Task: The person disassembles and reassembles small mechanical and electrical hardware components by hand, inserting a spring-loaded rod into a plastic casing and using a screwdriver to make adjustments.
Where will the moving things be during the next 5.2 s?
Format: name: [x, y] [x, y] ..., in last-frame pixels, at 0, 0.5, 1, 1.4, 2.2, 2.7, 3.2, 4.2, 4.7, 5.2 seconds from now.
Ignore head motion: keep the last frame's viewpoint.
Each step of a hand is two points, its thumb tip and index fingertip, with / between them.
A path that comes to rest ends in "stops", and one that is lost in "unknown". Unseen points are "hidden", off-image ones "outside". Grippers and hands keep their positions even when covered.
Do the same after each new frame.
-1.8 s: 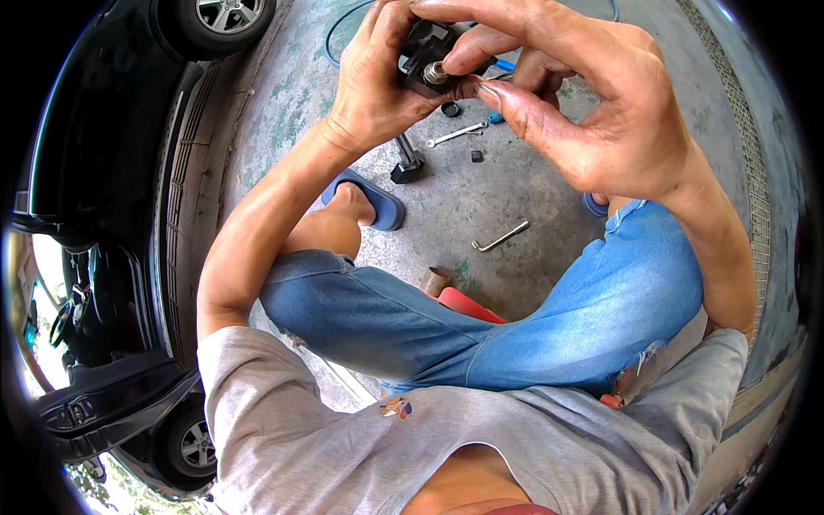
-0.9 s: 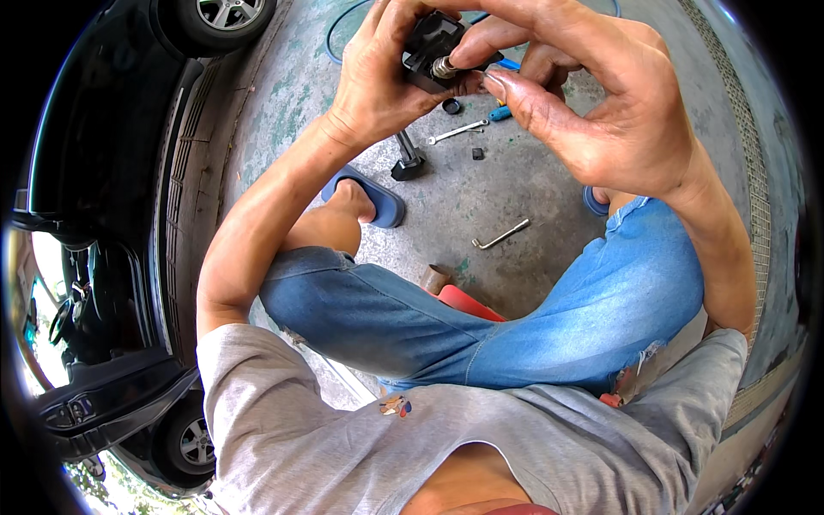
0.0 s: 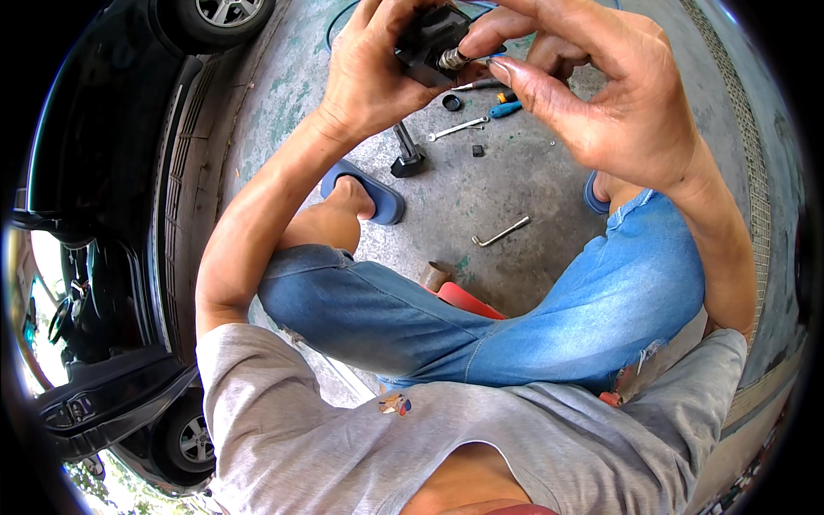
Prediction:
black pedal assembly with ribbed pad: [433, 46] [430, 47] [440, 61] [443, 86] [457, 61] [451, 53] [445, 53] [438, 50] stops
left hand: [471, 75]/outside [471, 77]/[444, 8] [478, 102]/[445, 44] [489, 115]/[482, 94] [497, 77]/[478, 43] [502, 67]/[473, 44] [494, 64]/[464, 39] [476, 53]/[459, 36] stops
right hand: [511, 58]/outside [509, 56]/outside [496, 58]/outside [484, 78]/[424, 9] [507, 29]/[474, 2] [510, 26]/outside [504, 16]/outside stops

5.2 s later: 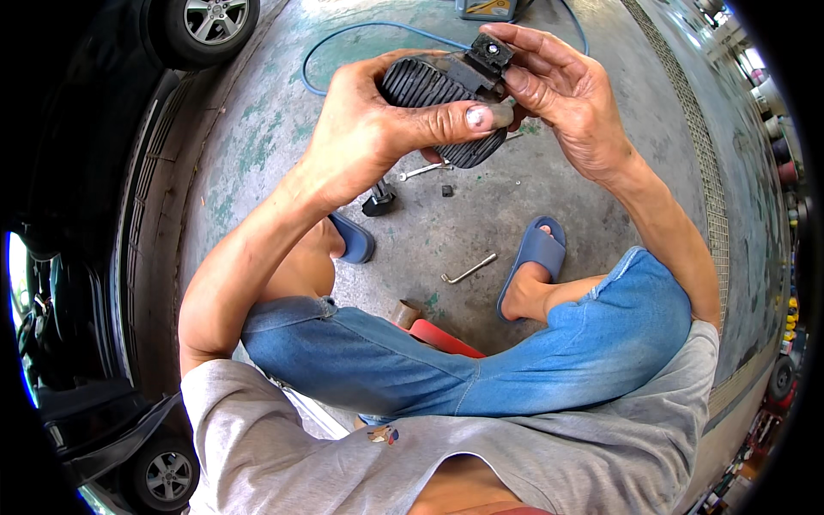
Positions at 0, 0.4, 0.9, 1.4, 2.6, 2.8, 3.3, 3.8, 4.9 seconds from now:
black pedal assembly with ribbed pad: [449, 104] [450, 104] [448, 103] [447, 104] [448, 103] [448, 103] [449, 103] [455, 102] [474, 107]
left hand: [497, 122]/[471, 90] [500, 124]/[468, 90] [495, 126]/[469, 88] [495, 128]/[471, 89] [495, 130]/[467, 82] [495, 130]/[467, 79] [494, 132]/[470, 80] [491, 124]/[469, 84] [490, 144]/[468, 65]

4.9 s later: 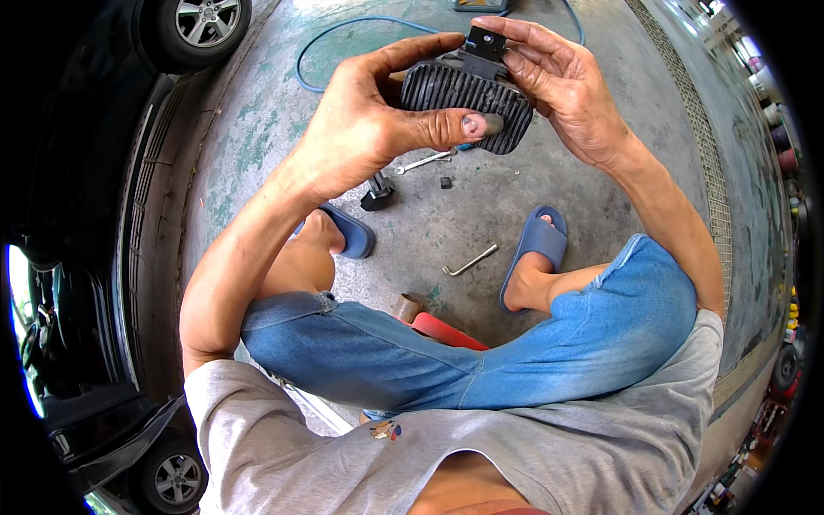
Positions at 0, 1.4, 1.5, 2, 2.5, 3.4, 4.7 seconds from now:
black pedal assembly with ribbed pad: [466, 95] [469, 95] [469, 95] [469, 94] [482, 88] [487, 90] [459, 105]
left hand: [483, 131]/[458, 53] [484, 131]/[459, 54] [484, 131]/[459, 54] [485, 129]/[460, 53] [508, 123]/[474, 43] [533, 154]/[458, 25] [487, 152]/[445, 38]
right hand: [506, 57]/[475, 27] [508, 58]/[478, 27] [508, 57]/[478, 26] [509, 57]/[479, 25] [524, 53]/[497, 14] [510, 47]/[475, 17] [509, 46]/[474, 23]

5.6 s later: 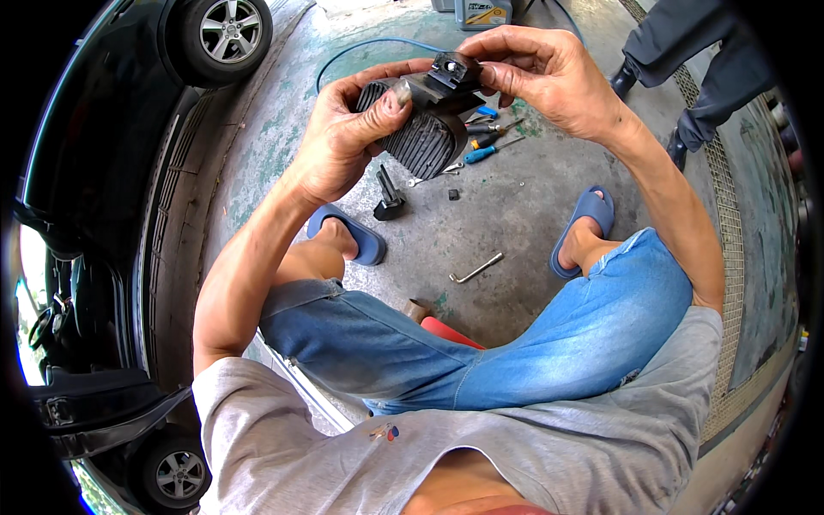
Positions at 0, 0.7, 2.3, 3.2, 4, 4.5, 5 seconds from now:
black pedal assembly with ribbed pad: [422, 113] [422, 114] [419, 114] [407, 151] [404, 122] [388, 116] [378, 121]
right hand: [484, 75]/[462, 52] [484, 75]/[460, 54] [481, 76]/[458, 56] [446, 64]/[429, 52] [420, 98]/[393, 68] [416, 108]/[392, 87] [415, 105]/[396, 90]

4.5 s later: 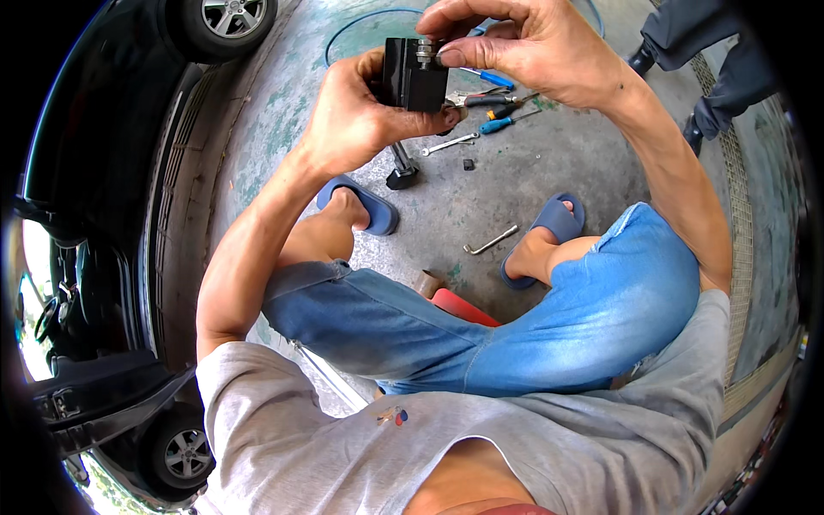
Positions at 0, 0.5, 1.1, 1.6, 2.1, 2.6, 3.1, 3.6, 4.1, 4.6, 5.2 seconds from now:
black pedal assembly with ribbed pad: [415, 77] [402, 82] [397, 28] [457, 74] [438, 187] [417, 168] [410, 142] [428, 146] [450, 148] [451, 144] [453, 155]
silver combination wrench: [449, 143] [449, 143] [449, 143] [449, 143] [449, 143] [449, 143] [457, 143] [486, 131] [477, 138] [480, 141] [492, 152]
left hand: [457, 125]/[437, 88] [418, 101]/[397, 68] [418, 13]/outside [451, 84]/[437, 67] [427, 201]/[423, 187] [433, 170]/[423, 167] [433, 153]/[417, 136] [444, 164]/[433, 153] [451, 161]/[438, 150] [448, 159]/[436, 147] [438, 169]/[433, 159]
right hand: [447, 70]/[421, 47] [446, 67]/[424, 51] outside [480, 67]/[498, 75] [450, 174]/[464, 180] [459, 149]/[464, 155] [451, 154]/[449, 151] [480, 137]/[476, 127] [485, 154]/[468, 134] [492, 158]/[475, 138] [484, 159]/[485, 154]

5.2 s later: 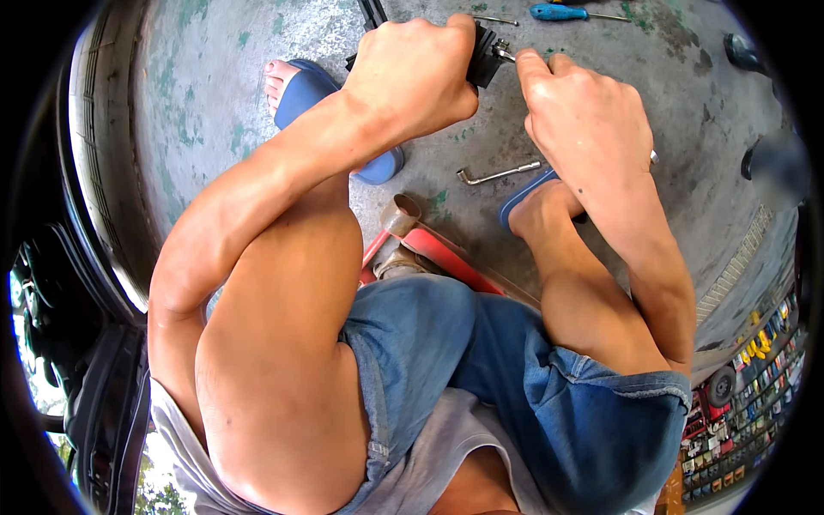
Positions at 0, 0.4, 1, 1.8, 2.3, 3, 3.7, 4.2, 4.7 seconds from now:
black pedal assembly with ribbed pad: [482, 57] [474, 72] [479, 119] [480, 96] [474, 90] [426, 44] [456, 58] [474, 65] [493, 58]
silver combination wrench: [573, 103] [558, 109] [593, 152] [572, 149] [579, 146] [626, 87] [540, 81] [555, 90] [563, 83]
left hand: [447, 78]/[440, 53] [447, 93]/[436, 69] [462, 103]/[453, 91] [469, 132]/[456, 105] [473, 142]/[471, 103] [466, 94]/[449, 44] [476, 107]/[461, 56] [469, 111]/[463, 65] [491, 106]/[480, 66]
right hand: [544, 92]/[547, 82] [526, 100]/[529, 89] [525, 121]/[529, 110] [534, 131]/[525, 106] [539, 131]/[531, 105] [597, 85]/[590, 55] [533, 99]/[526, 56] [542, 99]/[537, 67] [546, 91]/[547, 65]

